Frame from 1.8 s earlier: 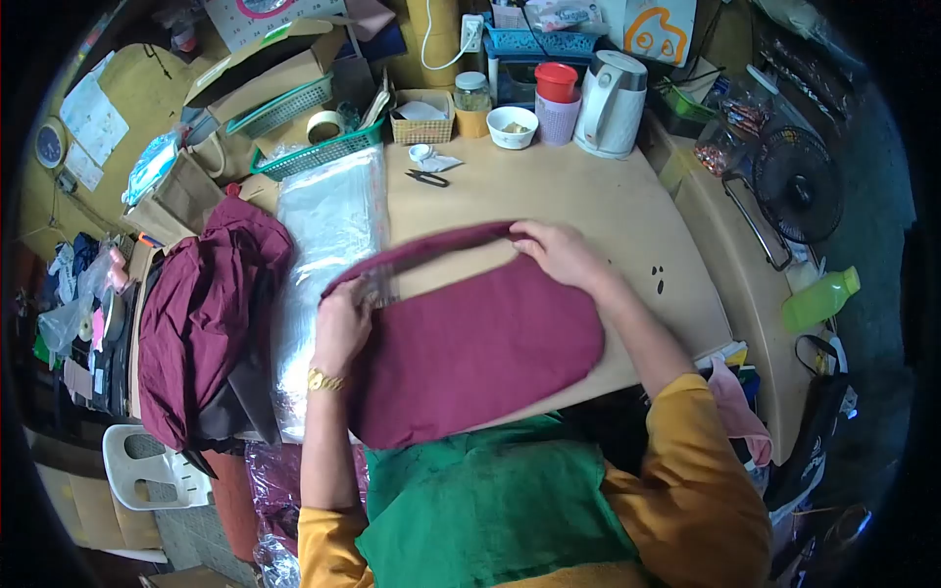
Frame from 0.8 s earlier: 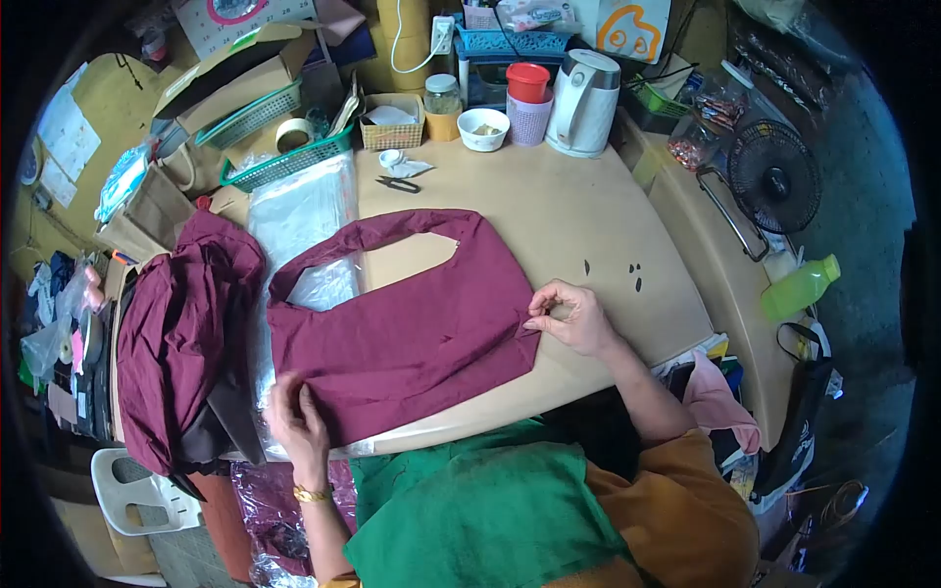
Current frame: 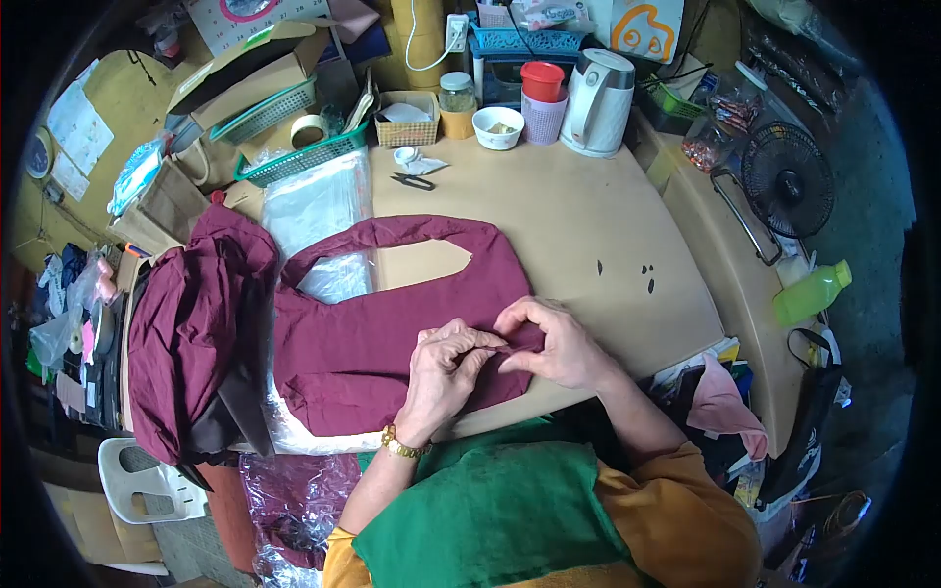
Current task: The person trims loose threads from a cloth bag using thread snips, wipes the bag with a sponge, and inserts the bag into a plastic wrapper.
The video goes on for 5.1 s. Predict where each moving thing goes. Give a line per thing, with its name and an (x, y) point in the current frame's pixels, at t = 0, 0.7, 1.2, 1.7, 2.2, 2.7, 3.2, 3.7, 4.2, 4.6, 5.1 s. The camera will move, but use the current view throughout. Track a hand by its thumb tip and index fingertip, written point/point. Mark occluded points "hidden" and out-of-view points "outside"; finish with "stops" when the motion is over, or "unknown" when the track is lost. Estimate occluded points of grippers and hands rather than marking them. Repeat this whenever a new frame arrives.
maroon cloth shoulder bag: (400, 335) (399, 340) (402, 344) (427, 338) (414, 331) (419, 318) (427, 329) (418, 324) (442, 289) (435, 297) (435, 297)
left hand: (495, 353)/(497, 345) (497, 346)/(491, 344) (497, 344)/(492, 344) (336, 418)/(342, 402) (358, 439)/(355, 411) (409, 362)/(367, 325) (353, 293)/(348, 277) (448, 345)/(419, 304) (318, 406)/(291, 367) (271, 386)/(271, 389) (329, 347)/(293, 315)
right hand: (505, 360)/(510, 338) (500, 355)/(513, 342) (506, 348)/(518, 342) (569, 331)/(577, 328) (560, 322)/(556, 314) (476, 331)/(481, 278) (457, 251)/(465, 240) (454, 248)/(448, 234) (469, 295)/(470, 254) (317, 376)/(320, 364) (324, 356)/(321, 330)

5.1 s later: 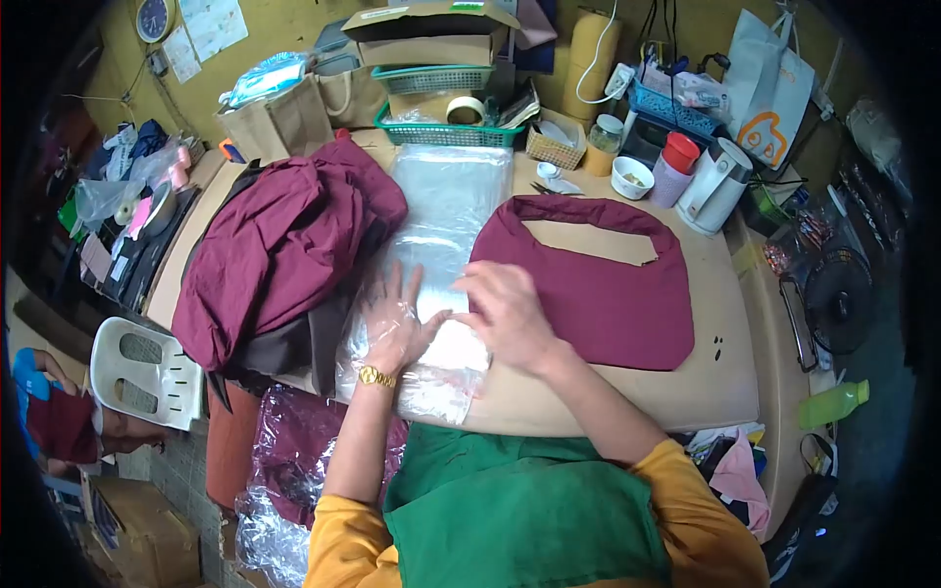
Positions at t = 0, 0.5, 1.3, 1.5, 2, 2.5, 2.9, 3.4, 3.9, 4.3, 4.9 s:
maroon cloth shoulder bag: (588, 297) (587, 303) (586, 309) (586, 309) (586, 309) (586, 309) (586, 309) (586, 309) (592, 307) (550, 324) (557, 321)
clear plastic wrapper: (423, 294) (431, 296) (428, 292) (424, 295) (419, 302) (414, 316) (238, 457) (369, 407) (525, 377) (492, 411) (528, 383)
left hand: (441, 313)/(415, 270) (435, 292)/(420, 288) (388, 336)/(374, 292) (361, 329)/(363, 308) (364, 352)/(373, 352) (366, 365)/(366, 372) (201, 435)/(206, 434) (514, 401)/(513, 385) (542, 343)/(529, 295) (474, 384)/(446, 343) (449, 329)/(444, 352)

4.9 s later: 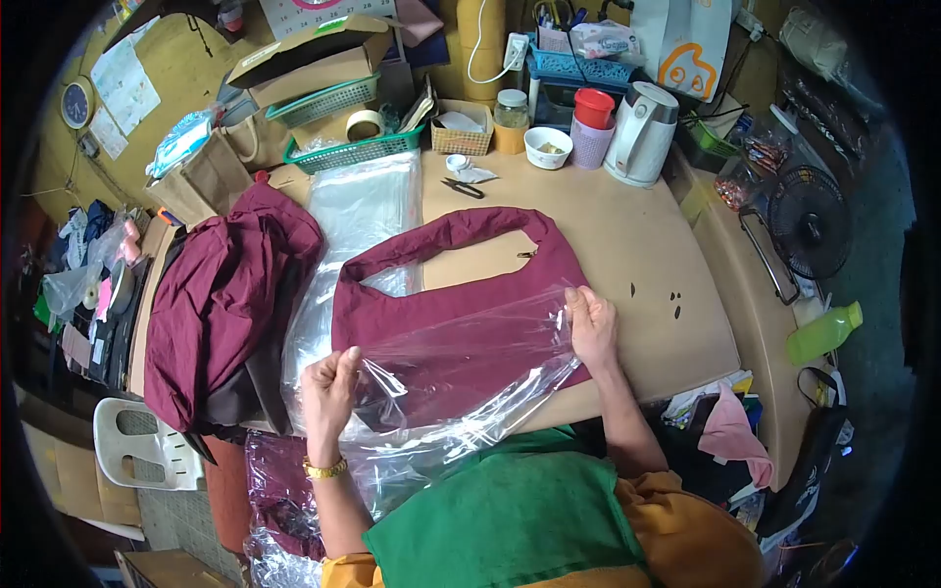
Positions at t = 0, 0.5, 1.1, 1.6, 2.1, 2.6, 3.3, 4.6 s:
clear plastic wrapper: (456, 390) (463, 405) (462, 405) (470, 387) (425, 399) (466, 389) (422, 396) (375, 284)
left hand: (359, 354)/(362, 377) (359, 347)/(372, 354) (322, 406)/(340, 406) (344, 415)/(356, 415) (291, 384)/(310, 365) (326, 409)/(347, 405) (279, 369)/(297, 363) (408, 344)/(369, 308)
right hand: (568, 289)/(566, 310) (559, 313)/(557, 314) (590, 329)/(593, 337) (609, 321)/(607, 347) (568, 385)/(577, 393) (609, 311)/(583, 332) (552, 389)/(554, 402) (533, 358)/(530, 308)

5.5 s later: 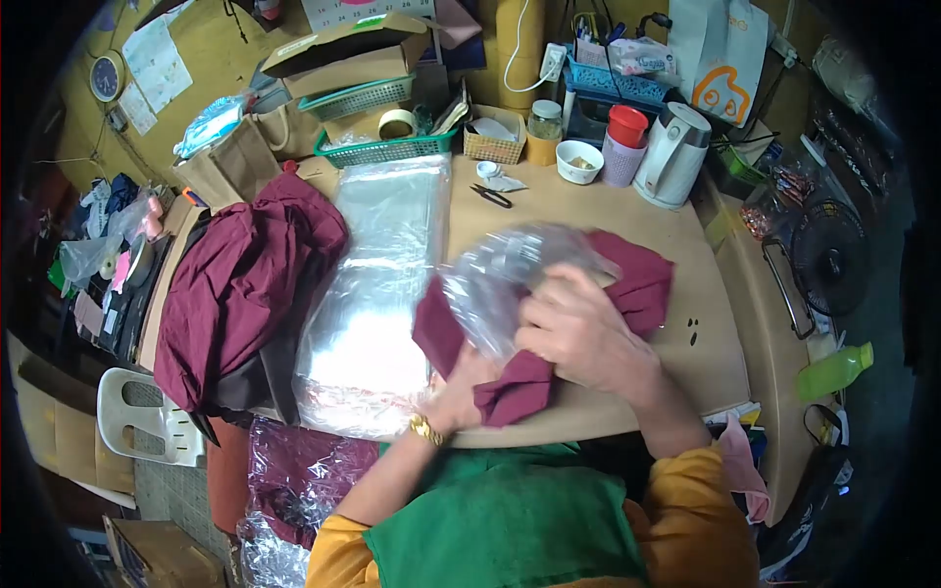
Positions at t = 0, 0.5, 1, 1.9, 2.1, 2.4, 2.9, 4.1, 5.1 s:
maroon cloth shoulder bag: (547, 323) (557, 364) (588, 384) (472, 332) (470, 294) (554, 257) (535, 292) (514, 294) (521, 311)
clear plastic wrapper: (507, 279) (391, 391) (443, 418) (470, 302) (468, 305) (532, 306) (535, 328) (513, 314) (529, 323)
left hand: (520, 397)/(514, 333) (304, 391)/(310, 362) (394, 402)/(403, 395) (476, 370)/(522, 308) (476, 405)/(490, 365) (487, 404)/(485, 381) (506, 479)/(520, 455) (487, 417)/(499, 392) (426, 322)/(412, 327)
right hand: (537, 341)/(532, 336) (519, 331)/(502, 319) (568, 352)/(567, 340) (467, 313)/(449, 293) (477, 261)/(471, 239) (557, 266)/(552, 242) (465, 289)/(476, 241) (451, 324)/(435, 283) (493, 276)/(497, 238)

